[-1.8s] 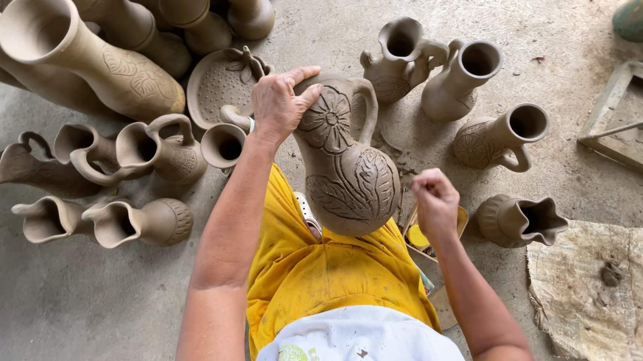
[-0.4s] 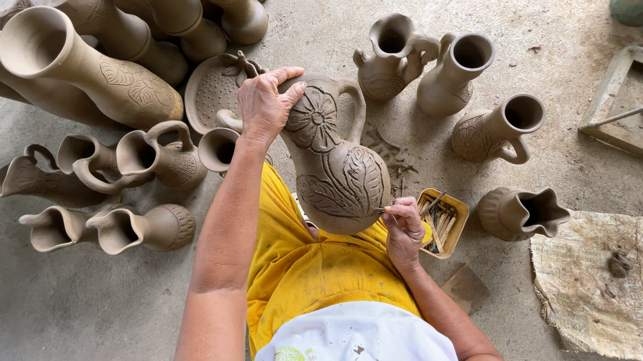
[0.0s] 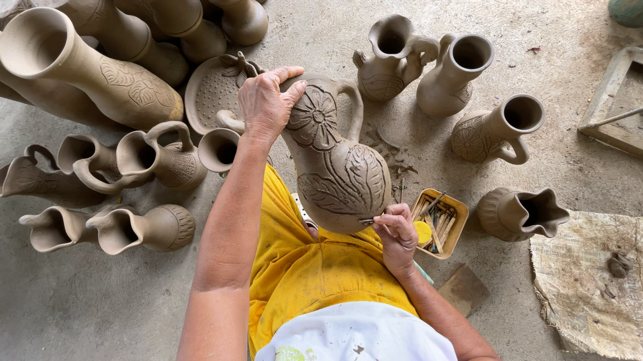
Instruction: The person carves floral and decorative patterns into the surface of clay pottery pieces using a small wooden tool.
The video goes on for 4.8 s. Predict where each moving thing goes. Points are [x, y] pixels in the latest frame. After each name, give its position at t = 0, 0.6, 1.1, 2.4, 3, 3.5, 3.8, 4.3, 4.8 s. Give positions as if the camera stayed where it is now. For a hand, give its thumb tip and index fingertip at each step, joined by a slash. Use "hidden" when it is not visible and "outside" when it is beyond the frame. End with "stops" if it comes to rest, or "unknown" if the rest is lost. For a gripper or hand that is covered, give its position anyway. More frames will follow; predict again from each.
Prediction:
clay pitcher with carved flower and leaves: [335, 160] [326, 175] [321, 183] [331, 174] [323, 193] [323, 193] [321, 195] [324, 192] [328, 192]
small wooden carving tool: [370, 221] [415, 213] [386, 182] [399, 197] [405, 151] [402, 177] [400, 179] [401, 171] [388, 185]
left hand: [306, 87]/[300, 71] [282, 113]/[271, 93] [278, 178]/[281, 114] [288, 173]/[298, 118] [297, 221]/[287, 181] [304, 223]/[293, 184] [305, 225]/[295, 188] [310, 225]/[301, 190] [316, 222]/[310, 188]
right hand: [374, 223]/[378, 219] [421, 200]/[421, 211] [387, 181]/[388, 178] [407, 200]/[409, 199] [411, 148]/[408, 147] [406, 182]/[406, 178] [402, 182]/[400, 179] [405, 176]/[403, 171] [394, 191]/[394, 188]

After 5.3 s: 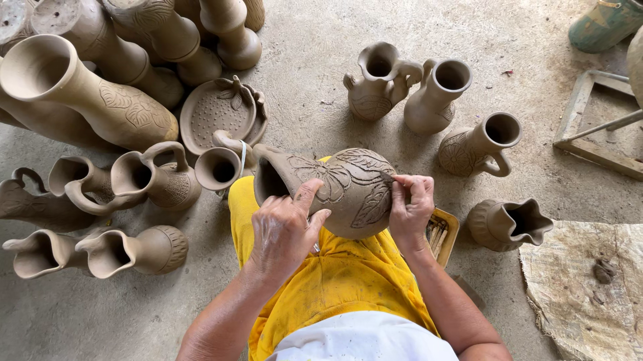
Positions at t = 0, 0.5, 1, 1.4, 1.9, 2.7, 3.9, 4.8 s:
small wooden carving tool: [390, 178] [394, 178] [402, 181] [393, 200] [371, 221] [394, 187] [392, 181] [385, 190]
left hand: [327, 215]/[319, 181] [324, 211]/[315, 179] [321, 211]/[310, 179] [319, 206]/[309, 174] [321, 202]/[309, 170] [303, 200]/[292, 172] [290, 199]/[274, 161] [293, 196]/[275, 157]
right hand: [397, 184]/[397, 184] [399, 183]/[399, 184] [405, 185]/[405, 182] [393, 204]/[398, 203] [379, 226]/[380, 224] [398, 189]/[397, 188] [395, 184]/[397, 188] [388, 194]/[390, 196]

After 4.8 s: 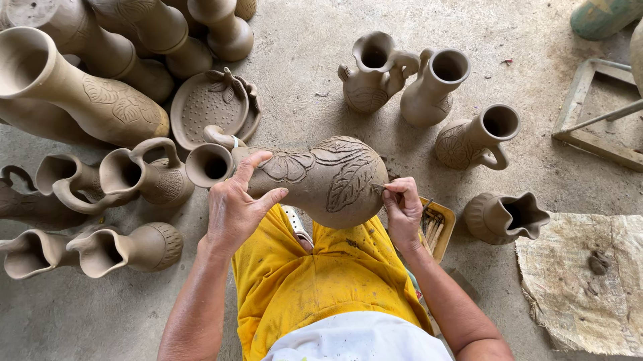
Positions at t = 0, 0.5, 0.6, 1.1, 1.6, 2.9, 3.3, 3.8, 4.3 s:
clay pitcher with carved flower and leaves: [315, 180] [317, 179] [317, 181] [316, 180] [314, 214] [317, 221] stops
small wooden carving tool: [381, 187] [366, 208] [388, 189] [389, 184] [382, 173] [384, 204] [377, 218] [374, 219] [378, 190]
left hand: [286, 195]/[267, 155] [285, 192]/[265, 156] [286, 195]/[269, 159] [283, 194]/[261, 155] [277, 234]/[259, 180] [299, 233]/[285, 180] [302, 222]/[285, 168] [306, 217]/[288, 163] [312, 222]/[300, 171]
right hand: [385, 190]/[386, 193] [375, 208]/[375, 207] [389, 189]/[388, 193] [387, 184]/[391, 185] [384, 165]/[381, 169] [387, 209]/[388, 205] [380, 221]/[383, 218] [381, 220]/[383, 218] [383, 191]/[384, 190]

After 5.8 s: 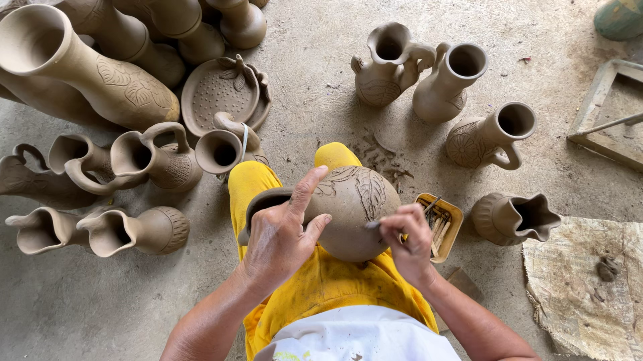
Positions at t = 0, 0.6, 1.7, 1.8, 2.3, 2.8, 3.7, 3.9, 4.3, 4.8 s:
clay pitcher with carved flower and leaves: [334, 213] [335, 216] [338, 217] [340, 217] [342, 211] [345, 216] [356, 218] [357, 218] [358, 218] [349, 213]
small wooden carving tool: [375, 225] [370, 177] [386, 215] [385, 210] [382, 227] [398, 211] [398, 213] [398, 214] [395, 216] [397, 199]
left hand: [326, 220]/[319, 167] [331, 227]/[329, 173] [340, 216]/[336, 160] [340, 219]/[337, 162] [340, 215]/[336, 160] [344, 247]/[349, 180] [367, 247]/[347, 173] [366, 248]/[346, 173] [364, 247]/[345, 170] [352, 233]/[336, 157]
right hand: [386, 218]/[387, 219] [370, 179]/[372, 176] [388, 218]/[391, 217] [392, 211]/[394, 210] [394, 224]/[395, 228] [402, 211]/[405, 211] [401, 214]/[404, 217] [401, 217]/[402, 220] [398, 219]/[401, 224] [404, 203]/[407, 207]

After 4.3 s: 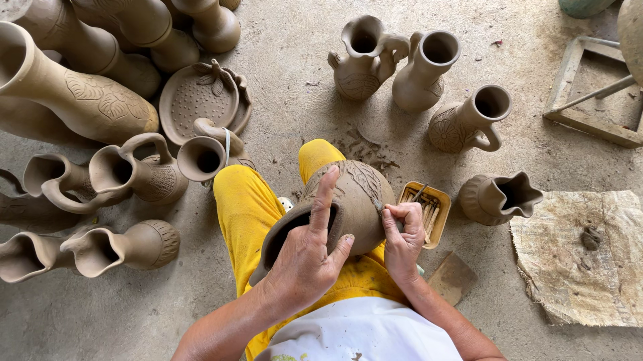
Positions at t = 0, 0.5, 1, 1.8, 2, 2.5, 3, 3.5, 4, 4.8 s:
clay pitcher with carved flower and leaves: [340, 214] [331, 210] [328, 207] [305, 185] [304, 183] [304, 180] [307, 175] [309, 173] [307, 168] [304, 165]
small wooden carving tool: [381, 209] [381, 192] [384, 180] [369, 202] [374, 175] [371, 166] [366, 177] [370, 173] [364, 168] [369, 185]
left hand: [349, 242]/[321, 167] [336, 229]/[313, 156] [318, 221]/[295, 142] [275, 164]/[236, 90] [268, 155]/[233, 82] [263, 146]/[239, 80] [277, 136]/[247, 72] [284, 127]/[251, 63] [278, 120]/[247, 59] [269, 113]/[240, 60]
right hand: [384, 211]/[387, 216] [389, 195]/[392, 198] [389, 182]/[387, 177] [372, 201]/[371, 203] [380, 175]/[379, 174] [378, 169]/[377, 169] [374, 182]/[373, 181] [376, 176]/[374, 175] [374, 169]/[370, 170] [375, 183]/[377, 183]

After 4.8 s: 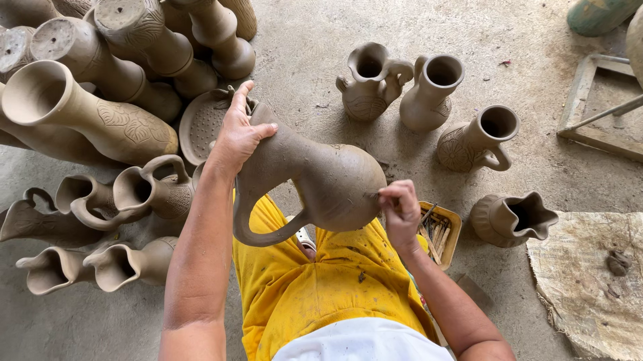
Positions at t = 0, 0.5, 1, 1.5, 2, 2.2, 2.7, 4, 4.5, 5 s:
clay pitcher with carved flower and leaves: [309, 176] [304, 169] [313, 174] [313, 159] [319, 187] [329, 191] [331, 203] [374, 221] [505, 291] [572, 339]
small wooden carving tool: [374, 196] [400, 212] stops
left hand: [276, 128]/[250, 80] [264, 127]/[244, 82] [272, 123]/[258, 80] [264, 120]/[255, 89] [283, 165]/[269, 104] [319, 181]/[316, 116] [345, 203]/[346, 198] [345, 250]/[335, 200] unknown
right hand: [379, 194]/[381, 194] [405, 211]/[405, 212] [411, 213]/[412, 204] [387, 185]/[392, 159] [397, 177]/[362, 176] [389, 190]/[372, 198] [373, 206]/[367, 171] [395, 255]/[397, 248] [528, 324]/[555, 327] [585, 356]/outside

